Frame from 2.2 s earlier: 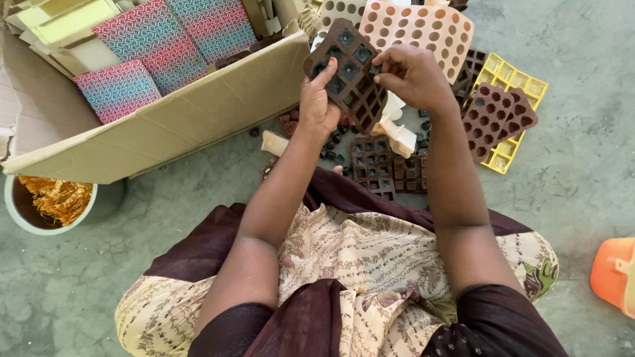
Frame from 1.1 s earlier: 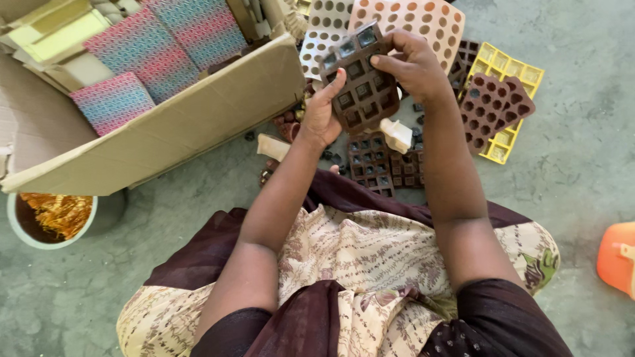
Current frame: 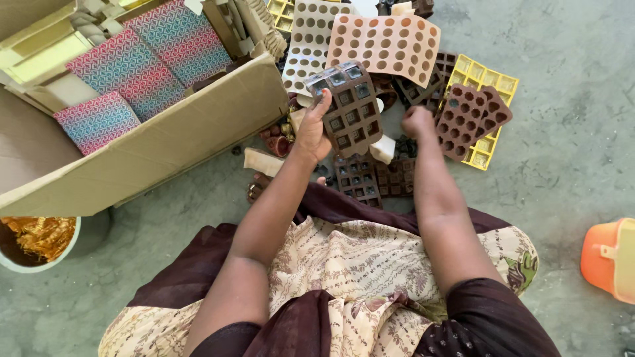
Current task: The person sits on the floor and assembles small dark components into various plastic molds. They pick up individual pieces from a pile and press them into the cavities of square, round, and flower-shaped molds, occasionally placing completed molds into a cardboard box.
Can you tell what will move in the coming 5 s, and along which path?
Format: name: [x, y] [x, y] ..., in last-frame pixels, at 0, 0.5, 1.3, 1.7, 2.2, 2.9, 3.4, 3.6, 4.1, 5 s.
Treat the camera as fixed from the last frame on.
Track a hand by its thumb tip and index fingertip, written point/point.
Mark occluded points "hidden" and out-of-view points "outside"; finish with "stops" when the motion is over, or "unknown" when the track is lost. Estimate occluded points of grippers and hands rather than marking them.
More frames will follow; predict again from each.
brown silicone mold with square cavities: [349, 107] [351, 109] [343, 105] [344, 113] [348, 114] [346, 110] [350, 117] [353, 116] [357, 111] [338, 114]
small dark square piece: [410, 134] [373, 100] [355, 87] [355, 97] [362, 100] hidden hidden hidden [375, 100] [349, 101]
small dark square piece: hidden hidden hidden hidden [407, 106] [338, 109] [340, 110] [344, 103] hidden hidden
left hand: [325, 90]/[340, 86] [329, 91]/[352, 91] [342, 102]/[333, 87] [338, 103]/[333, 94] [335, 95]/[336, 89] [325, 88]/[342, 87] [326, 92]/[347, 92] [328, 93]/[350, 95] [342, 105]/[349, 95] [330, 100]/[328, 93]
right hand: [408, 119]/[404, 117] [378, 107]/[375, 96] [402, 78]/[404, 62] [401, 116]/[415, 104] [407, 101]/[415, 101] [341, 115]/[340, 100] [342, 111]/[345, 101] [342, 112]/[350, 88] [377, 87]/[389, 48] [419, 113]/[427, 102]

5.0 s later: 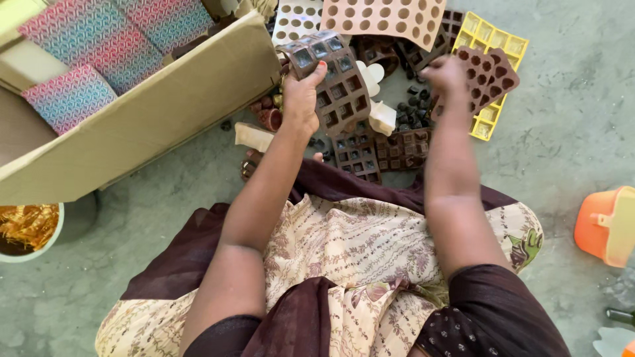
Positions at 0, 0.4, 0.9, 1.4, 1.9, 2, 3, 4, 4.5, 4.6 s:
brown silicone mold with square cavities: [332, 79] [334, 83] [337, 83] [339, 84] [338, 85] [337, 84] [322, 41] [336, 58] [338, 54] [344, 48]
small dark square piece: [344, 63] [347, 69] [353, 70] [355, 72] [355, 72] [354, 73] [352, 33] hidden hidden hidden
small dark square piece: hidden hidden hidden hidden [387, 88] [388, 89] [380, 66] [333, 104] [318, 64] [319, 60]
left hand: [323, 63]/[320, 55] [326, 67]/[323, 61] [330, 68]/[328, 59] [333, 69]/[330, 60] [333, 69]/[331, 61] [332, 69]/[330, 62] [312, 47]/[309, 26] [310, 48]/[320, 23] [346, 96]/[316, 26] [341, 89]/[320, 34]
right hand: [420, 74]/[429, 62] [394, 94]/[411, 74] [430, 86]/[426, 81] [389, 119]/[413, 82] [384, 93]/[383, 82] [384, 96]/[385, 87] [389, 77]/[380, 57] [343, 118]/[336, 95] [344, 86]/outside [347, 78]/[369, 5]

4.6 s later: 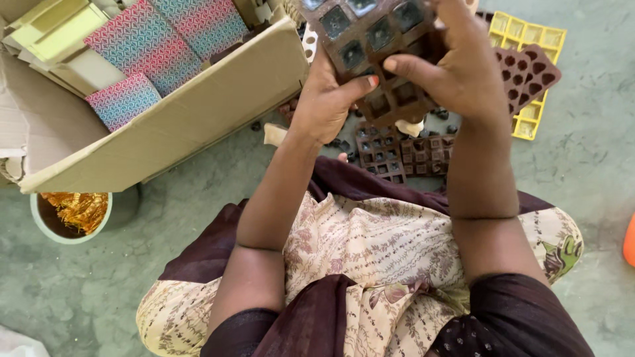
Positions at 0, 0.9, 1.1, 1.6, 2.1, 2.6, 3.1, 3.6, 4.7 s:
brown silicone mold with square cavities: [379, 40] [357, 38] [356, 36] [352, 39] [332, 28] [337, 26] [347, 32] [334, 33] [344, 34]
small dark square piece: [352, 54] [331, 35] [332, 35] [331, 43] [312, 31] [315, 26] [326, 24] [318, 25] [318, 25]
small dark square piece: hidden hidden hidden hidden [412, 2] [370, 45] [355, 48] [343, 49] [350, 45]
left hand: [373, 81]/[355, 28] [352, 59]/[338, 25] [351, 58]/[332, 19] [350, 64]/[333, 22] [333, 51]/[310, 9] [335, 47]/[309, 2] [343, 47]/[330, 7] [342, 50]/[325, 12] [344, 50]/[327, 17]
right hand: [381, 67]/outside [382, 87]/[398, 60] [386, 62]/[390, 57] [380, 88]/[388, 67] [429, 6]/[427, 0] [377, 50]/[388, 26] [356, 55]/[366, 46] [370, 54]/[355, 39] [370, 95]/[384, 79]

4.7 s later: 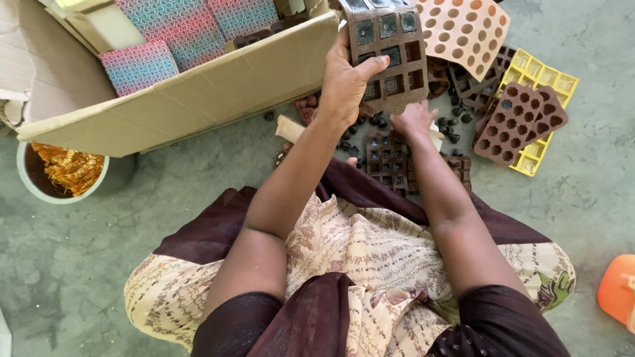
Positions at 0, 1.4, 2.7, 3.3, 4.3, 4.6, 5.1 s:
brown silicone mold with square cavities: [388, 45] [392, 41] [380, 45] [383, 51] [381, 42] [374, 39] [376, 39]
small dark square piece: [391, 57] [393, 59] [383, 54] [386, 61] [386, 56] [379, 49] [380, 47]
small dark square piece: hidden [416, 52] [402, 49] [405, 58] [407, 52] [397, 43] [400, 40]
small dark square piece: hidden hidden hidden hidden [424, 81] [434, 60] [405, 67]
left hand: [384, 60]/[374, 26] [385, 63]/[368, 14] [377, 57]/[362, 15] [381, 63]/[369, 25] [380, 68]/[365, 22] [375, 71]/[346, 21] [374, 69]/[347, 19]
right hand: [388, 108]/[404, 96] [414, 43]/[423, 41] [427, 44]/[423, 43] [410, 112]/[412, 95] [433, 79]/[427, 74] [440, 50]/[436, 42] [411, 65]/[411, 54]

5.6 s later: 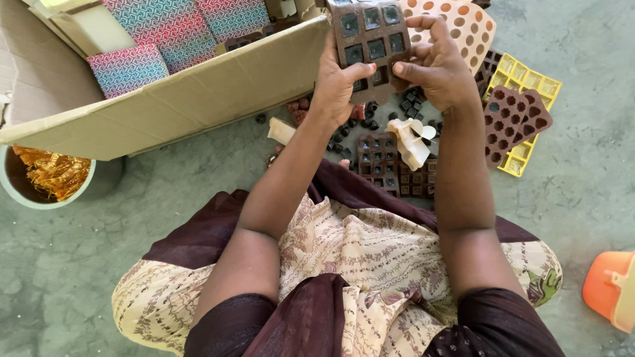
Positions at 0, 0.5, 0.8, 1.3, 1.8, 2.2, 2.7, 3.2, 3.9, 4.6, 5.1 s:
brown silicone mold with square cavities: [373, 42] [370, 54] [373, 58] [375, 61] [376, 61] [377, 61] [374, 59] [377, 57] [378, 53] [375, 45] [372, 48]
small dark square piece: [376, 49] [373, 61] [376, 66] [379, 70] [379, 71] [381, 70] [379, 64] [381, 61] [385, 58] [378, 51] [376, 55]
small dark square piece: [396, 42] [390, 58] [392, 64] [395, 69] [397, 71] [398, 70] [397, 62] [400, 59] [404, 55] [399, 44] [394, 49]
small dark square piece: [398, 67] [393, 82] [394, 89] [396, 93] [397, 95] [399, 94] [398, 87] hidden hidden hidden [399, 75]
small dark square piece: hidden hidden hidden hidden hidden hidden [433, 58] [383, 87] [391, 84] [384, 76] [380, 79]
left hand: [371, 67]/[352, 17] [371, 75]/[347, 34] [374, 79]/[352, 30] [377, 83]/[359, 39] [377, 83]/[362, 38] [378, 83]/[365, 38] [373, 73]/[358, 31] [380, 73]/[365, 34] [382, 76]/[355, 25] [379, 75]/[343, 15] [376, 77]/[348, 24]
right hand: [397, 65]/[407, 29] [404, 71]/[406, 83] [397, 114]/[404, 103] [396, 116]/[396, 111] [388, 124]/[387, 114] [387, 124]/[384, 111] [427, 70]/[433, 49] [382, 107]/[389, 77] [399, 84]/[428, 48] [397, 73]/[416, 29] [401, 114]/[411, 106]

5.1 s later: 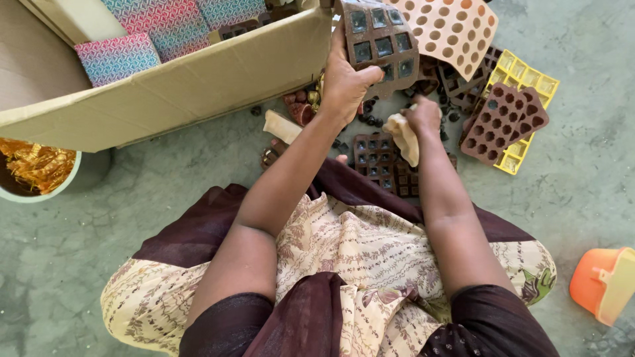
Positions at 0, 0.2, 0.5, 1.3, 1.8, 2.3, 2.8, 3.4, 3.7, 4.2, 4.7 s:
brown silicone mold with square cavities: [380, 40] [380, 44] [382, 46] [386, 42] [388, 45] [387, 47] [411, 49] [410, 55] [403, 61] [424, 62] [408, 59]
small dark square piece: [384, 47] [384, 49] [385, 51] [389, 43] [396, 46] [405, 49] [413, 52] hidden hidden hidden hidden
small dark square piece: [403, 42] [403, 44] [404, 47] [409, 40] [418, 42] [427, 45] [436, 48] hidden hidden hidden hidden
small dark square piece: hidden hidden [418, 105] [471, 16] [378, 78] [378, 78] [393, 85] [380, 96] [372, 101] hidden hidden
left hand: [382, 70]/[356, 13] [379, 74]/[353, 15] [380, 76]/[355, 18] [377, 62]/[369, 18] [371, 41]/[377, 14] [370, 41]/[377, 17] [386, 92]/[377, 17] [396, 101]/[390, 32] [388, 71]/[390, 29] [416, 70]/[404, 42] [394, 29]/[397, 13]
right hand: [402, 109]/[413, 101] [411, 116]/[419, 101] [407, 116]/[423, 97] [457, 25]/[472, 15] [373, 97]/[381, 63] [368, 100]/[392, 59] [412, 88]/[453, 18] [398, 103]/outside [429, 61]/[439, 5] [450, 48]/outside [428, 47]/[446, 3]

